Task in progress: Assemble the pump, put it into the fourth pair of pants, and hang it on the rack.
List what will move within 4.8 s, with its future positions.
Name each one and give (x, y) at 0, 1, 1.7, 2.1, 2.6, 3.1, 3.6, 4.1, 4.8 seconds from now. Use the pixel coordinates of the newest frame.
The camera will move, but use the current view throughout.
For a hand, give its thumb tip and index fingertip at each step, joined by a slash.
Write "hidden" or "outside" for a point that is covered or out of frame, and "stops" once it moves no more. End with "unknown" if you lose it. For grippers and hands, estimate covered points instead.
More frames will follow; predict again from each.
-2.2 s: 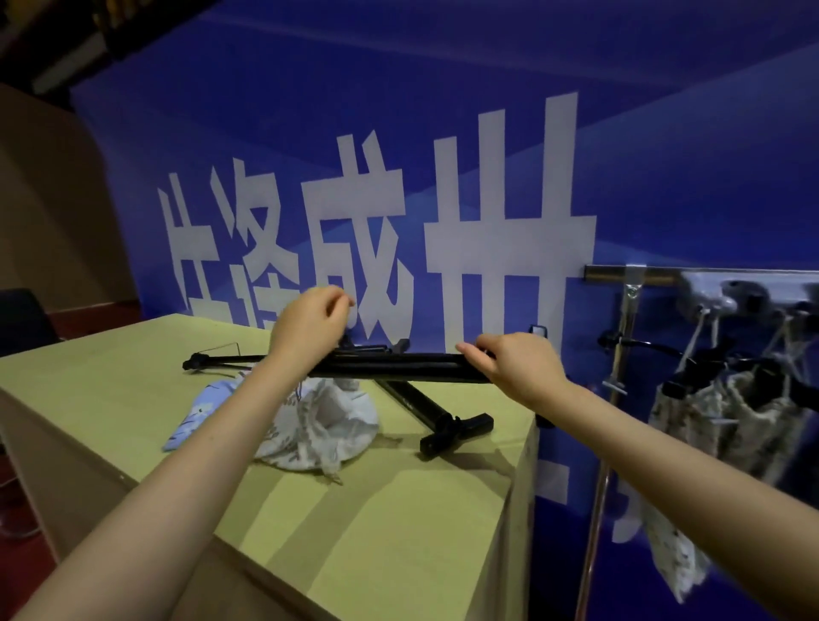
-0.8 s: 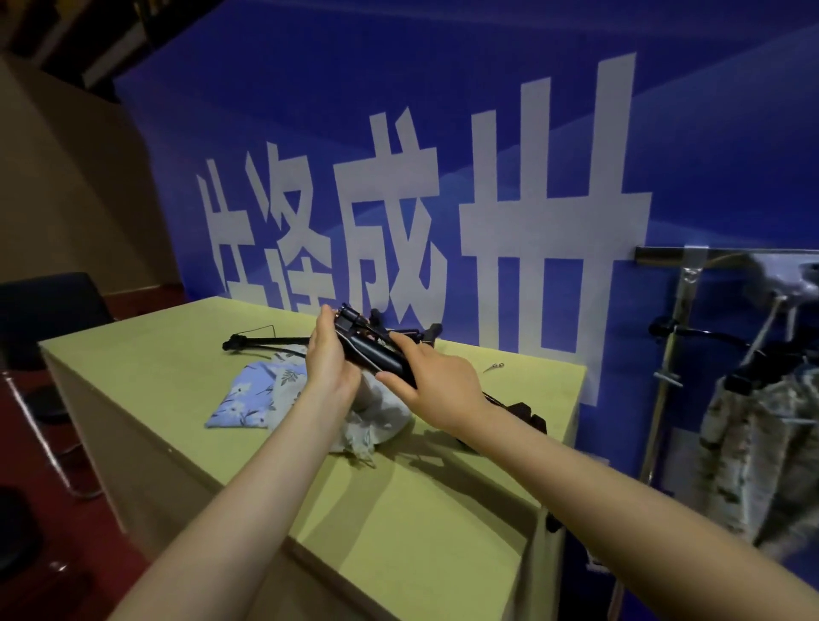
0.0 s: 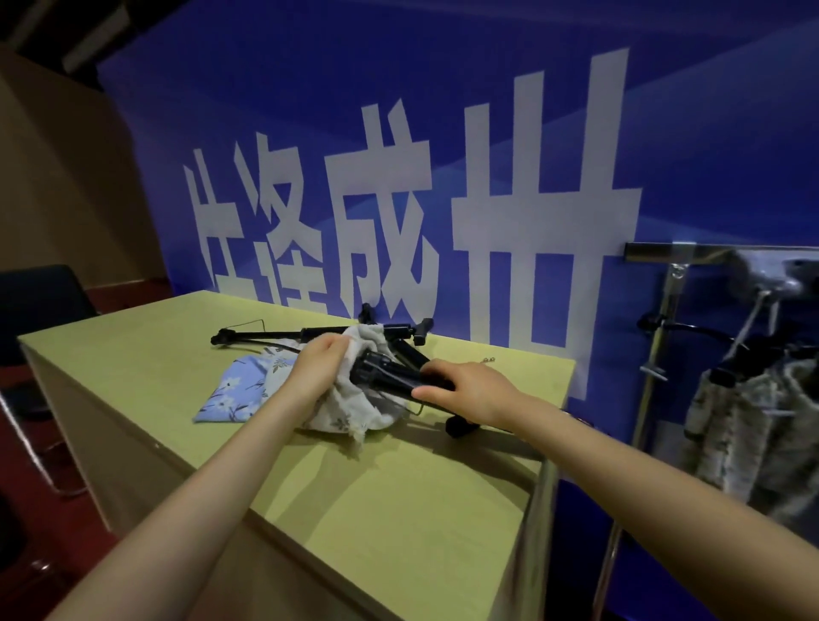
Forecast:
black hand pump: (429, 385) (439, 322) (433, 303) (448, 284) (450, 286) (450, 286) (439, 271) (413, 298) (380, 275)
white leaf-print drawstring pants: (352, 391) (382, 399) (380, 388) (409, 327) (431, 342) (426, 357) (418, 370) (394, 373) (386, 389)
left hand: (345, 337)/(359, 346) (371, 335)/(361, 330) (376, 293)/(384, 317) (399, 212)/(420, 205) (424, 288)/(396, 306) (368, 231)/(386, 249) (363, 188)/(346, 224) (331, 179)/(361, 179) (329, 201)/(349, 190)
right hand: (410, 385)/(418, 371) (464, 318)/(475, 324) (451, 239)/(456, 262) (444, 224)/(434, 223) (463, 210)/(467, 223) (432, 235)/(437, 244) (412, 190)/(415, 223) (393, 210)/(391, 234) (417, 306)/(428, 346)

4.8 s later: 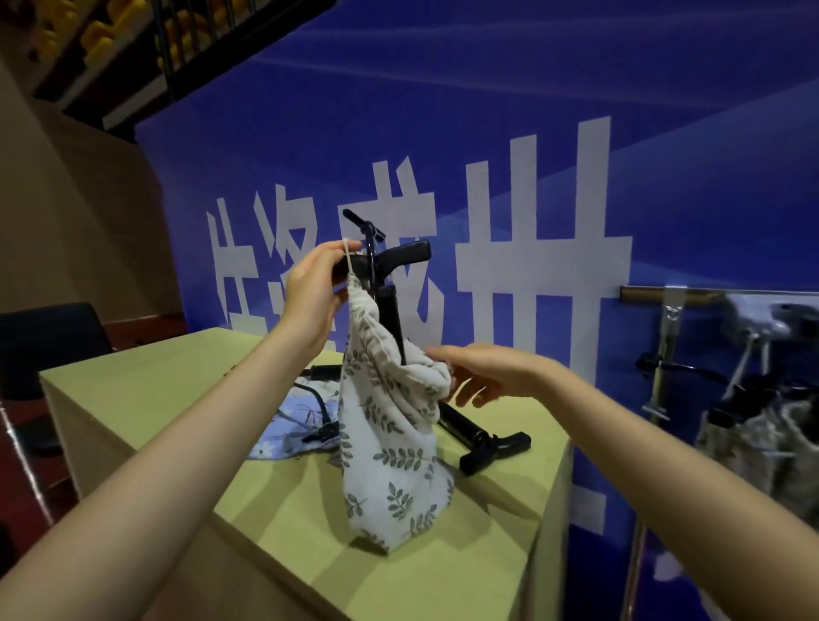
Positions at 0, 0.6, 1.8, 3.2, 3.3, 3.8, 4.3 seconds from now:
black hand pump: (388, 320) (398, 272) (435, 271) (426, 256) (430, 257) (541, 236) (817, 303)
white leaf-print drawstring pants: (393, 429) (412, 407) (429, 408) (446, 414) (450, 416) (569, 368) outside
left hand: (343, 254)/(361, 245) (369, 253)/(381, 245) (412, 247)/(428, 242) (409, 203)/(438, 192) (413, 208)/(443, 198) (549, 186)/(542, 207) (818, 244)/outside
right hand: (423, 348)/(433, 387) (488, 360)/(499, 371) (488, 230)/(476, 234) (434, 236)/(428, 249) (439, 235)/(433, 250) (572, 146)/(577, 150) outside

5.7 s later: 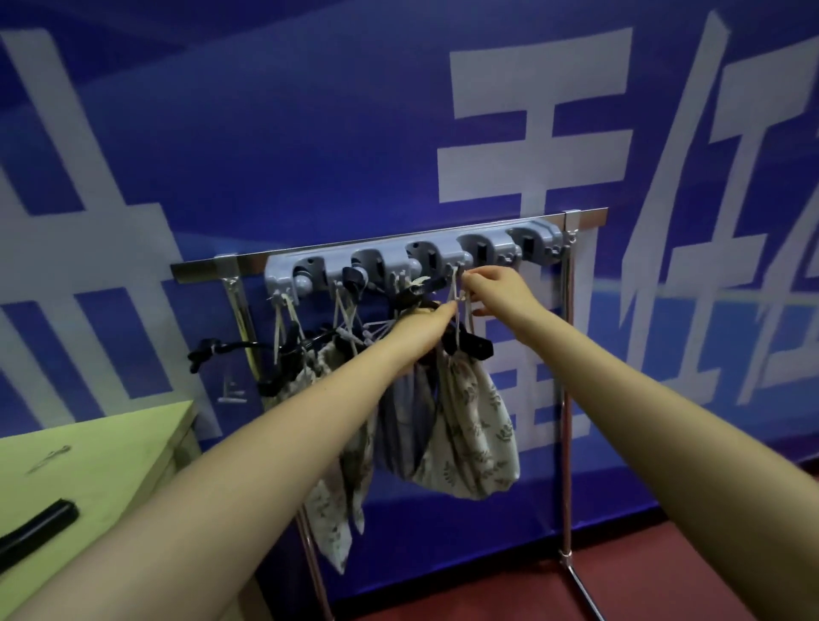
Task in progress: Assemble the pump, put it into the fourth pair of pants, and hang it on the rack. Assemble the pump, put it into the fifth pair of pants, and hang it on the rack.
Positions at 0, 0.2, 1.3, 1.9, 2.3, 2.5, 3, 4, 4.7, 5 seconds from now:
left hand: (458, 295)/(459, 318) (430, 297)/(428, 320) outside outside outside outside outside outside outside outside
right hand: (465, 274)/(457, 284) (463, 282)/(455, 283) outside outside outside outside outside outside outside outside

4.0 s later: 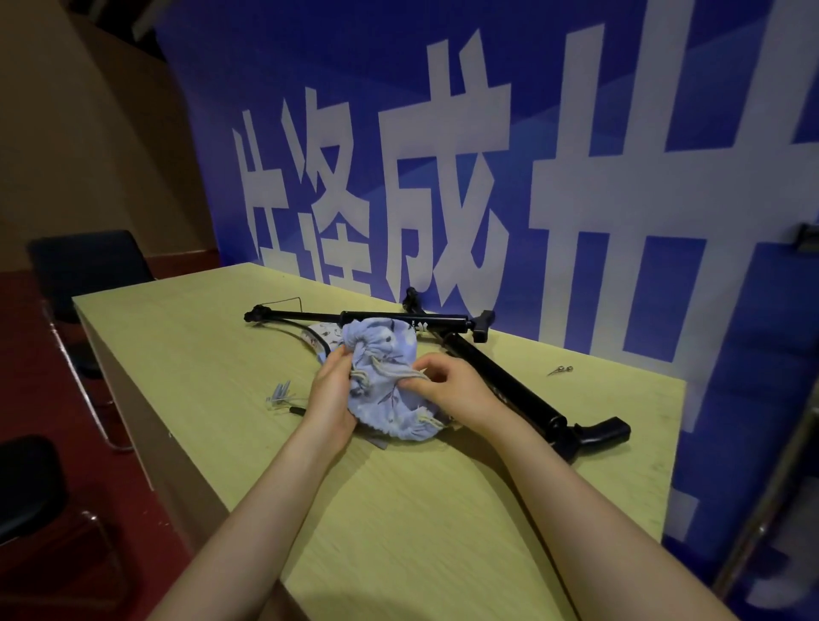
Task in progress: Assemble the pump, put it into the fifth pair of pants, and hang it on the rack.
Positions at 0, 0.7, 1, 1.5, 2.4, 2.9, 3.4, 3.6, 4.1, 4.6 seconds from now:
blue floral drawstring pants: (384, 382) (385, 354) (446, 257) (448, 263) (451, 405) (456, 406) (455, 413) (416, 442) (397, 454) (358, 364)
small metal inflation needle: (562, 370) (562, 370) (562, 370) (562, 370) (562, 370) (571, 376) (450, 379) hidden hidden hidden
left hand: (355, 347)/(362, 340) (384, 305)/(378, 304) (364, 218)/(365, 235) (362, 154)/(389, 154) (427, 330)/(444, 362) (429, 339)/(443, 357) (426, 337)/(466, 363) (381, 377)/(409, 384) (357, 395)/(364, 385) (284, 276)/(323, 286)
right hand: (397, 378)/(404, 374) (442, 289)/(434, 307) (513, 156)/(504, 162) (537, 188)/(525, 204) (571, 365)/(569, 353) (573, 372)/(572, 374) (462, 375)/(453, 386) (445, 405)/(445, 416) (441, 418)/(434, 420) (423, 362)/(424, 381)

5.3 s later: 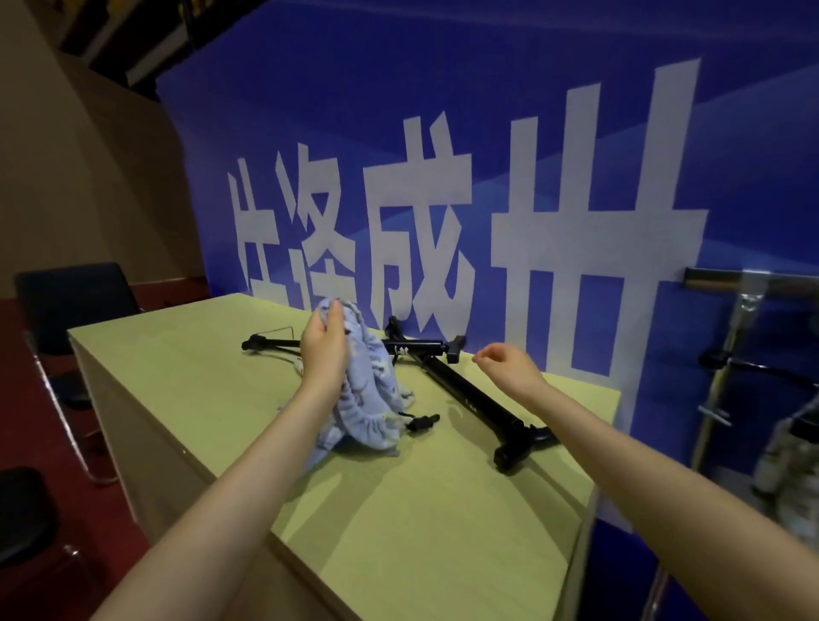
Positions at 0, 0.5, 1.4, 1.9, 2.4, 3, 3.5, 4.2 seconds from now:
blue floral drawstring pants: (361, 391) (349, 416) (344, 413) (370, 421) stops
black hand pump with white logo: (394, 347) (359, 345) (373, 248) (426, 231) (490, 220) (532, 258) (489, 246) (438, 293)
left hand: (335, 304)/(350, 315) (314, 371)/(318, 394) (298, 372)/(301, 390) (328, 321)/(312, 319) (430, 100)/(434, 120) (496, 179)/(524, 202) (459, 141)/(408, 142) (416, 150)/(423, 133)
right hand: (475, 354)/(469, 358) (427, 338)/(428, 351) (423, 290)/(442, 300) (464, 293)/(475, 304) (521, 306)/(521, 337) (553, 337)/(543, 365) (505, 308)/(492, 343) (448, 358)/(438, 386)

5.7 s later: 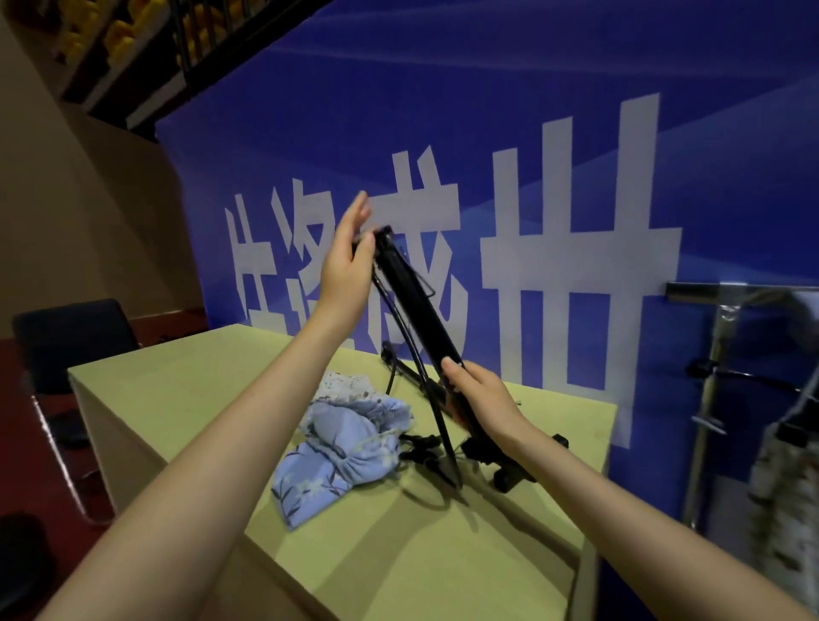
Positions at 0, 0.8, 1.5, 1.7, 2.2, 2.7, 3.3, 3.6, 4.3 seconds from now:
black hand pump with white logo: (429, 333) (383, 297) (324, 344) (331, 355) (324, 360) (322, 360) (327, 356) (333, 357) (378, 366)
left hand: (371, 236)/(363, 202) (360, 275)/(368, 273) (368, 341)/(363, 344) (367, 352)/(365, 363) (365, 355)/(363, 364) (368, 360)/(358, 366) (379, 359)/(370, 363) (385, 363)/(378, 367) (346, 372)/(350, 375)
right hand: (441, 357)/(443, 385) (473, 383)/(473, 398) (420, 378)/(417, 395) (425, 389)/(424, 395) (418, 398)/(422, 428) (420, 394)/(414, 432) (414, 398)/(408, 412) (420, 402)/(415, 413) (438, 389)/(432, 393)

